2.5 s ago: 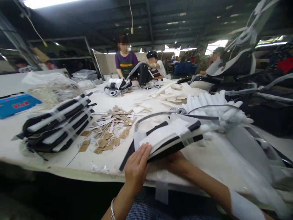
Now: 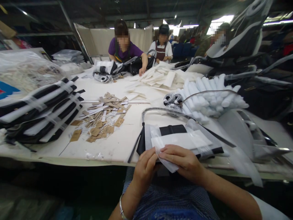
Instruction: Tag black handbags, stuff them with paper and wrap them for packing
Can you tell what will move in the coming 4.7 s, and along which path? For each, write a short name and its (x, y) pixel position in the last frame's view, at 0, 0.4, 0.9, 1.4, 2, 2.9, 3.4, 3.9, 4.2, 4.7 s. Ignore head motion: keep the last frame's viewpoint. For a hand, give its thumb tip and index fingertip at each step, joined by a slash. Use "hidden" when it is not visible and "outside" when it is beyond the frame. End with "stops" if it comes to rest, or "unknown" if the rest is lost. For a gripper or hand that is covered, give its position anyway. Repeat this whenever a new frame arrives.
black handbag with white padding: (179, 142) (178, 145) (180, 147) (177, 143) (171, 146) (180, 146) (183, 146) (181, 145) (180, 146) (177, 141)
translucent white wrapping strip: (165, 154) (161, 160) (162, 162) (162, 175) (160, 165) (165, 191) (164, 173) (163, 172) (172, 186) (162, 147)
left hand: (159, 162)/(158, 154) (156, 161)/(164, 154) (156, 161)/(164, 153) (158, 163)/(164, 153) (156, 162)/(163, 152) (158, 163)/(164, 153) (156, 161)/(163, 152) (158, 161)/(164, 152) (157, 162)/(164, 152) (155, 162)/(160, 157)
right hand: (172, 159)/(159, 156) (178, 178)/(172, 174) (165, 184)/(162, 185) (176, 161)/(169, 153) (157, 133)/(154, 132) (167, 187)/(160, 183) unknown

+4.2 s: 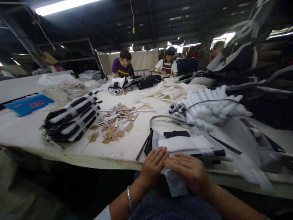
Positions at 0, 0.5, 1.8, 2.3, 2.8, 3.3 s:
black handbag with white padding: (183, 147) (180, 143) (177, 144) (179, 145) stops
translucent white wrapping strip: (175, 180) (166, 148) (164, 141) stops
right hand: (173, 168)/(164, 165) (165, 143)/(165, 146) (229, 128)/(227, 126) unknown

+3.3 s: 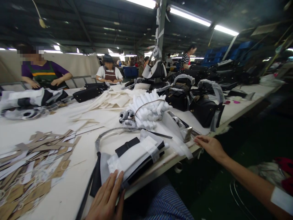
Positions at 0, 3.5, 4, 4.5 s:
black handbag with white padding: (131, 161) (124, 154) (126, 153) (131, 157)
right hand: (194, 140)/(194, 139) (111, 162)/(113, 155) (111, 159)/(113, 155) (112, 156)/(113, 156)

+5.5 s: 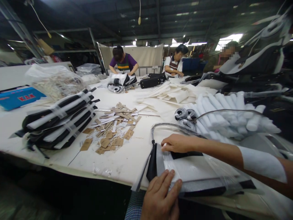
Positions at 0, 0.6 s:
right hand: (161, 149)/(162, 148) (163, 163)/(165, 154)

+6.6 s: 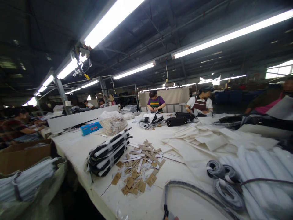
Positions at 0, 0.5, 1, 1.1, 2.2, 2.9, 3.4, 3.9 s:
coiled wrapped shoulder strap: (228, 194) (228, 194) (228, 194) (228, 194) (228, 194) (222, 190) (162, 170) (148, 175)

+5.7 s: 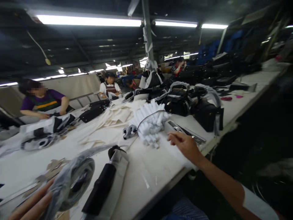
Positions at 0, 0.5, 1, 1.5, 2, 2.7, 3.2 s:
black handbag with white padding: hidden hidden hidden hidden (96, 207) outside outside
coiled wrapped shoulder strap: hidden hidden hidden hidden (71, 182) (66, 188) (55, 197)
brown cardboard strip: (190, 134) (188, 131) (190, 132) (171, 130) (156, 162) (91, 187) outside
right hand: (171, 135)/(168, 134) (191, 134)/(194, 135) (195, 133)/(194, 135) (173, 129)/(175, 131) (161, 160)/(163, 162) (96, 181)/(102, 184) (67, 188)/(64, 199)

